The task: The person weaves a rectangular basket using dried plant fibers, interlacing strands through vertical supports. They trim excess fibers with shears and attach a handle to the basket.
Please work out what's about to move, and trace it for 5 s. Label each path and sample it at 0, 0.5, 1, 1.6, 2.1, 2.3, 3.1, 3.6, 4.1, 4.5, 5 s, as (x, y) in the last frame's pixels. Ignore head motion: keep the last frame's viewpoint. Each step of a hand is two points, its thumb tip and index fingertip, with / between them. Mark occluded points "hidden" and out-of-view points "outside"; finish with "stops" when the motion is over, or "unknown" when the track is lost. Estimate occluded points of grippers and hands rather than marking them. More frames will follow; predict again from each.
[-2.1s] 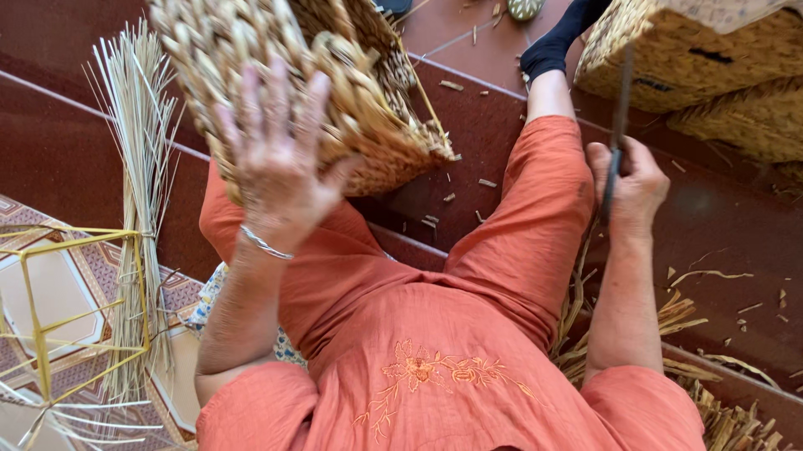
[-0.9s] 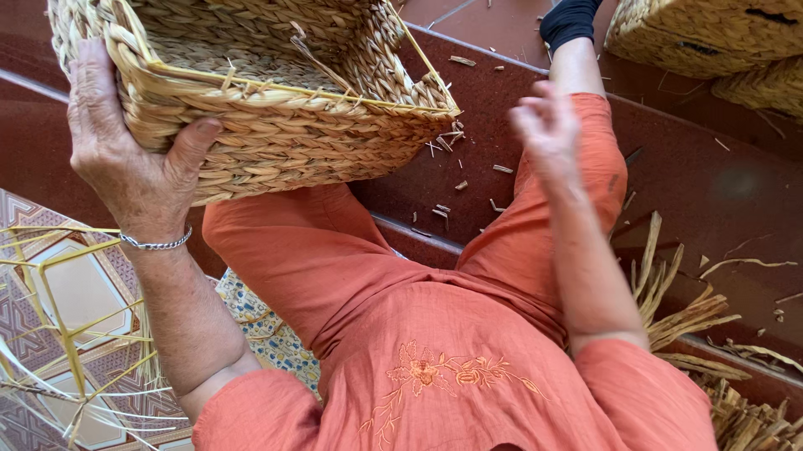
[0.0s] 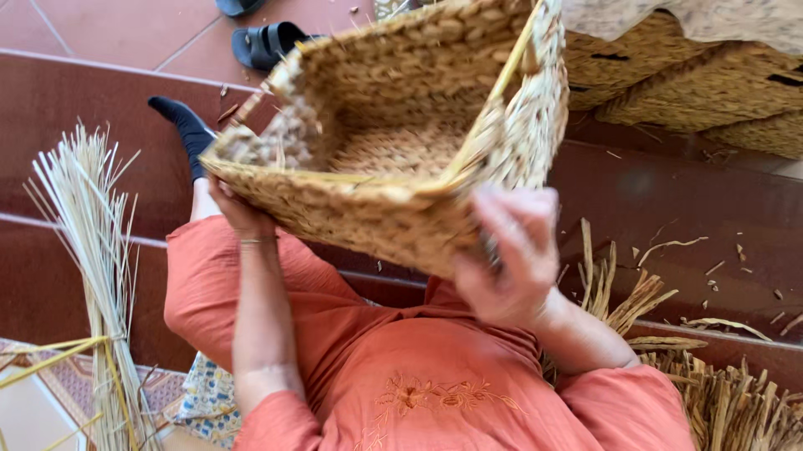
rectangular woven basket: (395, 144) (410, 198) (398, 199) (389, 196) (394, 188) (389, 191) (422, 168) (367, 194) (351, 195) (342, 193) (340, 187)
left hand: (187, 147)/(223, 114) (246, 178)/(261, 158) (302, 238)/(286, 205) (327, 242)/(309, 217) (316, 242)/(291, 219) (295, 225)/(280, 200) (261, 184)/(220, 173) (256, 212)/(240, 205) (252, 217)/(207, 202) (426, 151)/(440, 126) (426, 166)/(433, 138)
right hand: (465, 248)/(480, 194) (335, 328)/(320, 296) (345, 293)/(324, 273) (358, 228)/(318, 219) (364, 220)/(326, 202) (350, 206)/(318, 175) outside/(540, 55) (490, 37)/(466, 69) (479, 128)/(483, 109) (470, 144)/(469, 126) (459, 156)/(456, 143)

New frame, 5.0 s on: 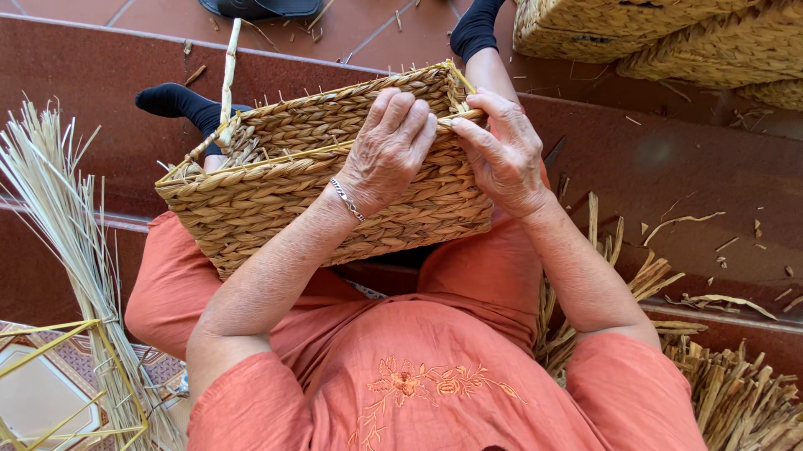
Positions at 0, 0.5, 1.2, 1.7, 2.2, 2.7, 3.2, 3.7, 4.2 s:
rectangular woven basket: (326, 169) (326, 174) (343, 175) (347, 176) (346, 174) (359, 171) stops
left hand: (421, 144)/(429, 113) (406, 153)/(423, 122) (374, 144)/(377, 124) (392, 167)/(396, 126) (367, 163)/(370, 138) (318, 148)/(307, 135) (369, 151)/(368, 124) (379, 167)/(384, 128) (371, 161)/(374, 133)
right hand: (459, 133)/(455, 121) (463, 134)/(453, 116) (448, 140)/(437, 118) (452, 147)/(429, 126) (455, 141)/(438, 124) (401, 154)/(387, 130) (407, 149)/(401, 130) (427, 144)/(414, 125) (435, 148)/(408, 134)

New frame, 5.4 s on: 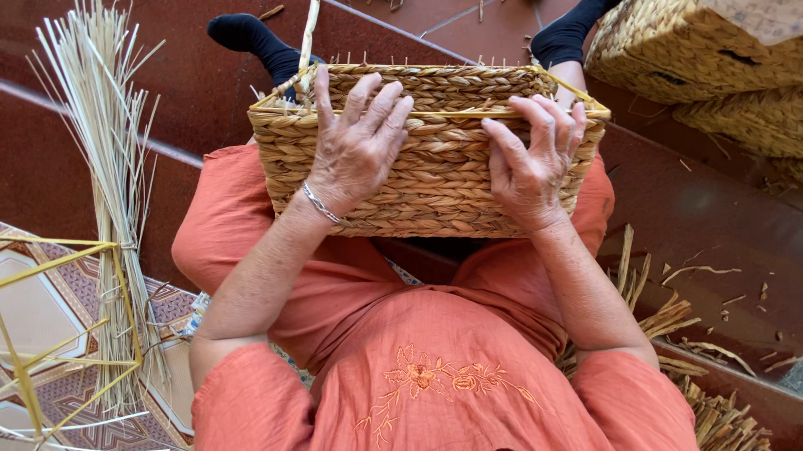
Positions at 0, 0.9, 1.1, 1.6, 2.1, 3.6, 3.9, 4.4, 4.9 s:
rectangular woven basket: (427, 153) (442, 148) (442, 143) (445, 146) (449, 143) stops
left hand: (403, 130)/(407, 98) (382, 145)/(397, 114) (386, 141)/(397, 110) (332, 128)/(319, 95) (331, 120)/(321, 90) (369, 159)/(348, 112) (369, 161)/(350, 114) (354, 155)/(338, 107) (330, 151)/(287, 116)
right hand: (494, 141)/(485, 123) (432, 140)/(423, 119) (436, 137)/(428, 110) (438, 137)/(424, 117) (417, 139)/(405, 113) (419, 134)/(399, 106) (415, 133)/(397, 101) (413, 124)/(401, 94) (419, 92)/(432, 54)

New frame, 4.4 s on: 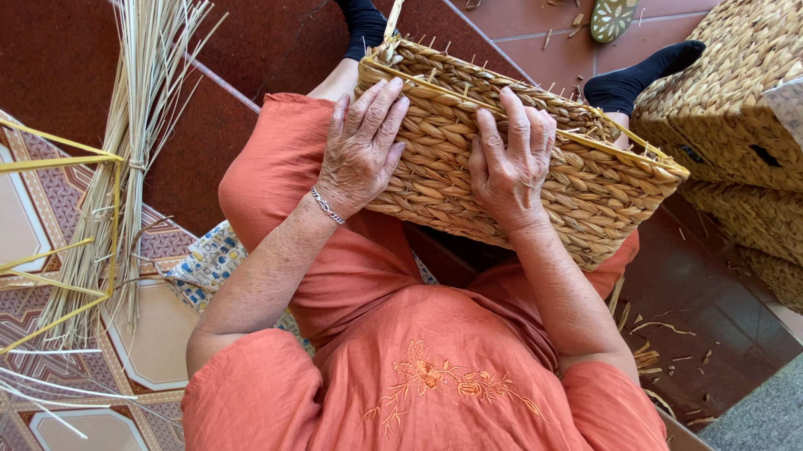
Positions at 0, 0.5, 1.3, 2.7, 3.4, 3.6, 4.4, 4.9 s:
rectangular woven basket: (508, 153) (504, 151) (457, 164) (513, 234) (517, 235) (529, 244) (561, 226) (581, 266)
left hand: (403, 141)/(409, 90) (382, 130)/(351, 82) (340, 136)/(290, 63) (563, 266)/(608, 248) (575, 244)/(599, 234) (546, 217)/(562, 203) (481, 257)/(477, 241) (502, 324)/(509, 313)
right hand: (476, 129)/(478, 97) (494, 101)/(517, 68) (657, 64)/(618, 119) (597, 273)/(613, 263) (586, 273)/(596, 255) (597, 275)/(603, 268) (685, 216)/(738, 176) (681, 260)/(704, 254)

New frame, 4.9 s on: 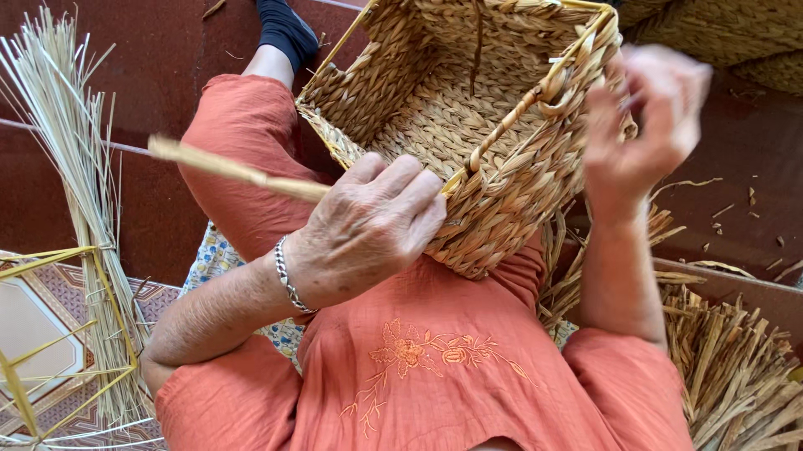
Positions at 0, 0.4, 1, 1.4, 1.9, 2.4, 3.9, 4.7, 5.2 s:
rectangular woven basket: (464, 125) (478, 133) (474, 136) (476, 140) (478, 133) (479, 134) (491, 136) (493, 135) (473, 132)
left hand: (426, 219)/(425, 206) (428, 201)/(417, 185) (396, 284)/(420, 247) (403, 290)/(421, 257) (389, 272)/(400, 238) (396, 271)/(411, 230) (461, 74)/(463, 70) (444, 98)/(448, 79) (472, 198)/(458, 197)
right hand: (586, 77)/(600, 57) (476, 188)/(492, 164) (479, 193)/(498, 174) (478, 193)/(499, 175) (477, 175)/(496, 158) (476, 190)/(492, 171) (478, 195)/(482, 189) (493, 199)/(489, 200) (489, 202)/(482, 202)

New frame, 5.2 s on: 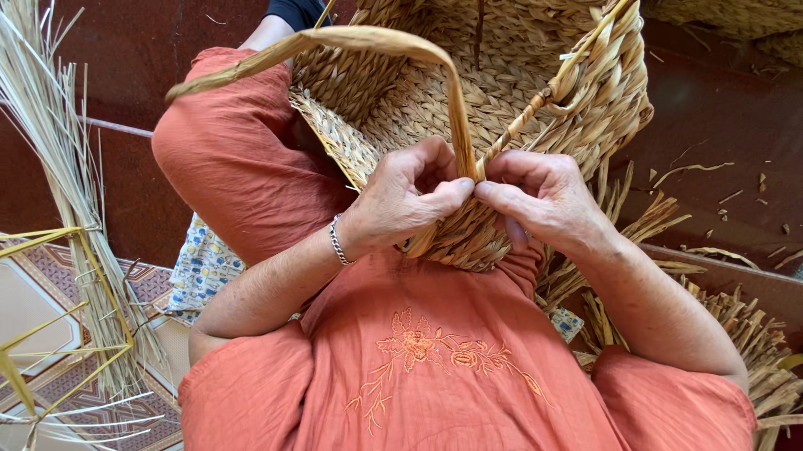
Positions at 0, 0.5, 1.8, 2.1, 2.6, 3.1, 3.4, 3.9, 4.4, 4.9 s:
rectangular woven basket: (470, 115) (475, 118) (473, 115) (473, 107) (470, 117) (470, 117) (469, 116) (471, 116) (465, 83) (443, 71)
left hand: (467, 188)/(453, 185) (464, 171)/(471, 154) (469, 192)/(478, 154) (479, 148)/(480, 147) (503, 155)/(497, 164) (483, 152)/(487, 154) (491, 152)/(486, 164) (471, 134)/(479, 141) (408, 149)/(416, 126) (410, 148)/(410, 142)
right hand: (485, 191)/(478, 190) (481, 193)/(475, 196) (484, 196)/(477, 193) (485, 193)/(484, 197) (493, 204)/(483, 199) (489, 203)/(492, 207) (486, 201)/(482, 203) (498, 183)/(481, 173) (460, 134)/(452, 82) (453, 140)/(450, 89)

